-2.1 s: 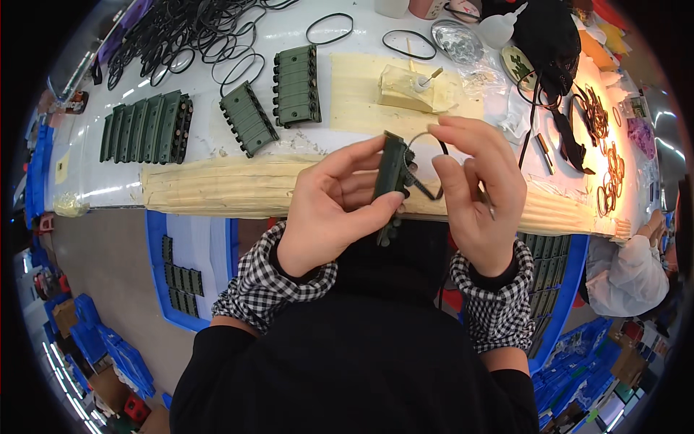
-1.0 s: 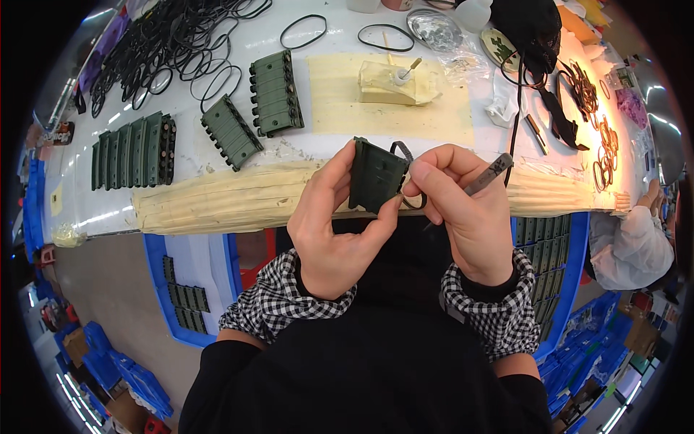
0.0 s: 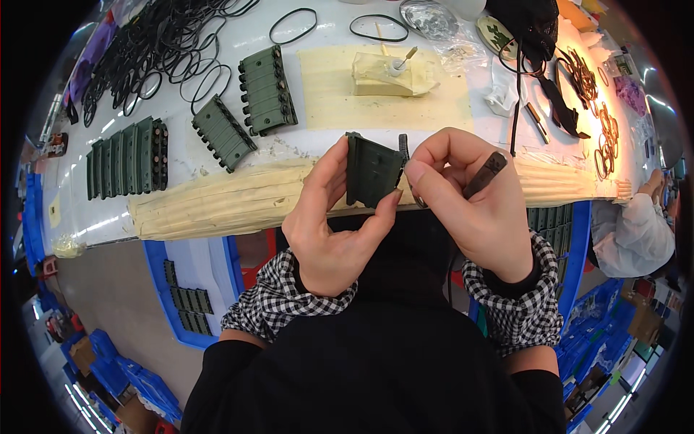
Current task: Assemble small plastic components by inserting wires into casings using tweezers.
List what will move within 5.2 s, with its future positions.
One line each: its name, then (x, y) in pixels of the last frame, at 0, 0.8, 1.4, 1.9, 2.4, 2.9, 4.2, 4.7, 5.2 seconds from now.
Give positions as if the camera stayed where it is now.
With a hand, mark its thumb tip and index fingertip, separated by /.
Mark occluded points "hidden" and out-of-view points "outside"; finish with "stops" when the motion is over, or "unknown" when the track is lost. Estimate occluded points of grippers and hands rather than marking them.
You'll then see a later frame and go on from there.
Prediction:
green plastic tank chassis: (373, 171) (385, 203) (378, 223) (379, 221) (380, 229) (386, 192) (383, 224) (383, 225) (382, 216)
black rubber track loop: (410, 166) (413, 198) (402, 206) stops
metal tweezers: (479, 179) (485, 172) (481, 198) (471, 216) (468, 248) (478, 211) (466, 225) (470, 218) (465, 215)
left hand: (391, 192)/(342, 137) (377, 209)/(386, 150) (376, 187)/(410, 176) (381, 182)/(411, 172) (387, 187)/(409, 165) (395, 201)/(399, 163) (391, 190)/(402, 157) (395, 196)/(395, 151) (401, 194)/(379, 131)
right hand: (414, 170)/(419, 177) (412, 158)/(403, 136) (409, 176)/(408, 164) (408, 179)/(406, 168) (417, 188)/(412, 178) (417, 176)/(412, 165) (408, 182)/(404, 171) (412, 179)/(406, 169) (409, 177)/(407, 163)

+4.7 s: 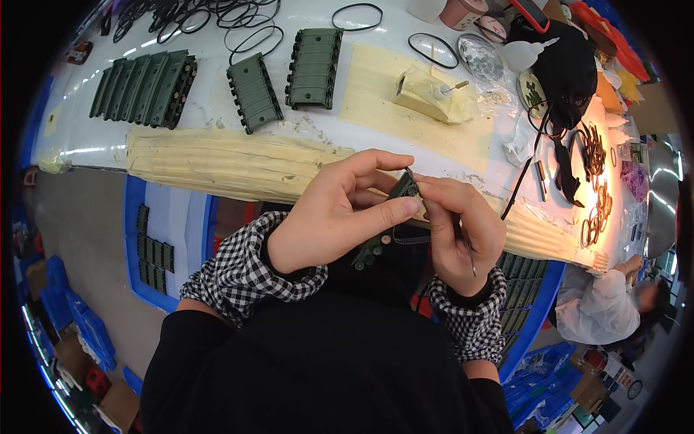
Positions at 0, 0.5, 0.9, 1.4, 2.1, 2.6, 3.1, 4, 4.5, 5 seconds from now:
green plastic tank chassis: (385, 230) (390, 221) (388, 238) (389, 236) (386, 221) (374, 185) (375, 180) (374, 185) (380, 187) (389, 172)
black rubber track loop: (412, 219) (413, 218) (413, 227) (409, 226) (410, 212) (392, 185) (384, 183) (383, 187) (390, 187) (399, 174)
metal tweezers: (468, 245) (464, 242) (460, 247) (451, 256) (455, 260) (425, 286) (424, 261) (436, 240) (442, 229) (433, 250)
left hand: (406, 206)/(415, 165) (415, 206)/(410, 143) (411, 218)/(416, 174) (411, 212)/(420, 179) (403, 184)/(405, 165) (379, 144)/(379, 130) (378, 141)/(377, 124) (374, 141)/(373, 123) (374, 144)/(375, 118) (379, 157)/(387, 125)
right hand: (425, 195)/(425, 185) (422, 193)/(426, 179) (426, 191)/(430, 186) (423, 197)/(427, 192) (418, 213)/(419, 197) (388, 232)/(387, 218) (383, 232)/(390, 220) (390, 226)/(395, 218) (396, 216)/(390, 222) (394, 206)/(406, 198)

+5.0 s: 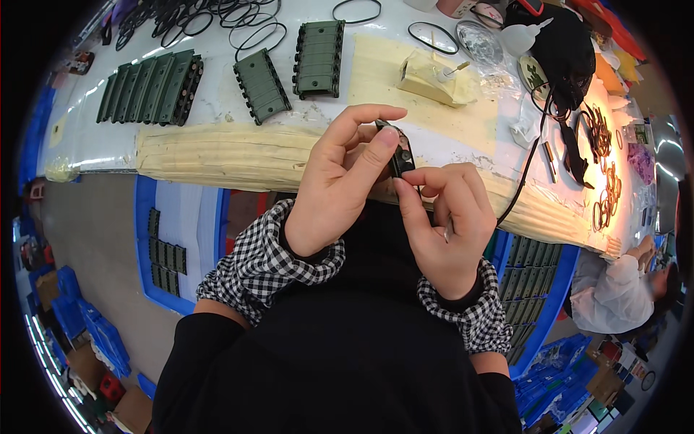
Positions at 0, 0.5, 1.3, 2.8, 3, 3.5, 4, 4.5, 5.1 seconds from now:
green plastic tank chassis: (398, 154) (399, 170) (394, 162) (388, 162) (389, 166) (391, 169) (386, 165) stops
black rubber track loop: (408, 155) (405, 168) (401, 162) (394, 162) (397, 166) (400, 167) (393, 164) (390, 163) (394, 158)
metal tweezers: (447, 230) (475, 232) (462, 214) (458, 224) (461, 218) (449, 216) (443, 218) (444, 214) (453, 231)
left hand: (387, 139)/(393, 109) (388, 143)/(382, 101) (395, 147)/(372, 89) (382, 142)/(365, 94) (387, 148)/(369, 95) (387, 149)/(372, 100) (376, 142)/(364, 101) (370, 139)/(359, 103) (375, 139)/(355, 94)
right hand: (405, 188)/(416, 178) (430, 189)/(432, 176) (413, 206)/(412, 203) (403, 219)/(408, 211) (408, 216)/(408, 208) (410, 206)/(408, 215) (409, 210)/(406, 217) (413, 202)/(402, 214) (398, 217)/(402, 216)

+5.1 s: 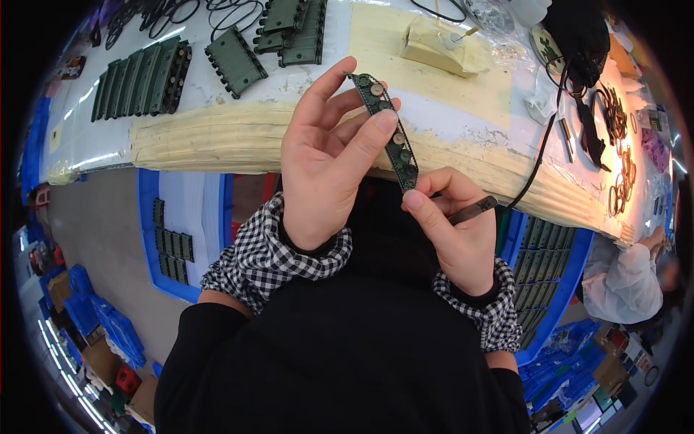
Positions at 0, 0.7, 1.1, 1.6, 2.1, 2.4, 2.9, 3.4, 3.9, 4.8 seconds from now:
green plastic tank chassis: (391, 133) (405, 147) (415, 185) (422, 191) (410, 167) (408, 167) (398, 143) (397, 140) (399, 142) (404, 148)
black rubber track loop: (400, 131) (416, 147) (418, 190) (425, 197) (411, 175) (408, 175) (396, 152) stops
metal tweezers: (467, 213) (495, 212) (508, 181) (503, 192) (488, 195) (488, 191) (526, 195) (500, 203) (492, 211) (514, 138)
left hand: (377, 111)/(354, 63) (401, 134)/(393, 73) (414, 179)/(437, 166) (418, 198)/(431, 183) (407, 177)/(418, 141) (406, 176)/(415, 141) (393, 159)/(394, 129) (395, 154)/(392, 128) (397, 155)/(393, 129) (399, 156)/(398, 130)
right hand: (406, 198)/(411, 196) (445, 173)/(446, 149) (456, 166)/(440, 142) (449, 182)/(447, 170) (437, 167)/(438, 152) (437, 168)/(436, 150) (585, 191)/(485, 134) (469, 213)/(487, 165) (447, 204)/(459, 165) (467, 139)/(479, 122)

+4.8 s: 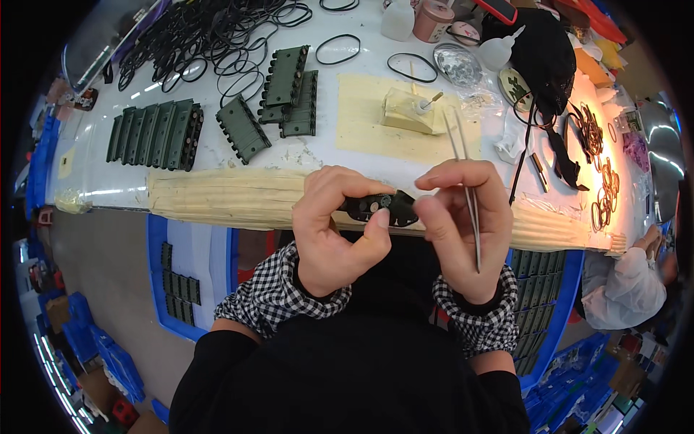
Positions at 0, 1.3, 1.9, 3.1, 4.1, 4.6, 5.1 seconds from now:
green plastic tank chassis: (382, 207) (364, 187) (361, 187) (370, 186) (357, 182) (379, 186) (380, 190)
black rubber track loop: (378, 210) (339, 174) (333, 178) (371, 196) (355, 188) (356, 174) (356, 178)
metal tweezers: (468, 190) (466, 108) (465, 110) (461, 157) (497, 119) (473, 147) (459, 148)
wood-handled glue needle: (434, 99) (434, 98) (433, 100) (407, 173) (454, 96) (418, 151) (405, 159)
left hand: (378, 214)/(377, 193) (344, 184)/(352, 168) (343, 183)/(348, 166) (369, 198)/(368, 173) (360, 193)/(356, 167) (358, 172)/(368, 163) (360, 174)/(372, 167)
right hand: (429, 196)/(439, 181) (440, 98)/(446, 96) (440, 100)/(446, 98) (441, 148)/(428, 155) (467, 91)/(470, 94) (439, 139)/(435, 135) (419, 147)/(419, 145)

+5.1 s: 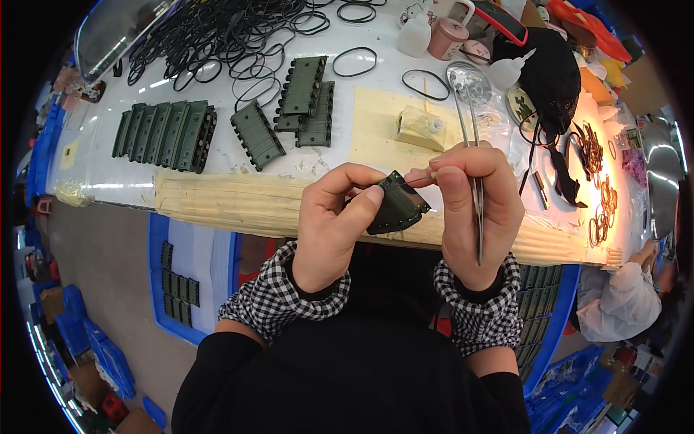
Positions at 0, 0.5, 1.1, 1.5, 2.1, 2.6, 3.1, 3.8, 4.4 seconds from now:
green plastic tank chassis: (395, 205) (380, 198) (388, 197) (373, 192) (373, 197) (400, 196) (401, 209) (388, 178) (368, 193)
black rubber track loop: (373, 193) (380, 203) (389, 205) (366, 196) (374, 202) (381, 183) (382, 203) (385, 172) (388, 191)
metal tweezers: (474, 171) (483, 171) (478, 171) (473, 130) (446, 181) (468, 186) (470, 181) (478, 169) (445, 201)
wood-handled glue needle: (424, 179) (433, 179) (429, 180) (447, 120) (443, 116) stops
left hand: (377, 189)/(388, 183) (380, 210)/(381, 183) (382, 211)/(384, 185) (371, 201)/(368, 177) (376, 207)/(374, 184) (375, 189)/(389, 174) (375, 182)/(394, 187) (380, 204)/(372, 169) (358, 203)/(365, 191)
right hand: (437, 168)/(437, 166) (460, 162)/(449, 160) (456, 163)/(447, 163) (451, 115)/(459, 109) (402, 202)/(414, 188) (424, 203)/(434, 177) (430, 195)/(434, 169) (449, 178)/(454, 156) (392, 208)/(407, 186)

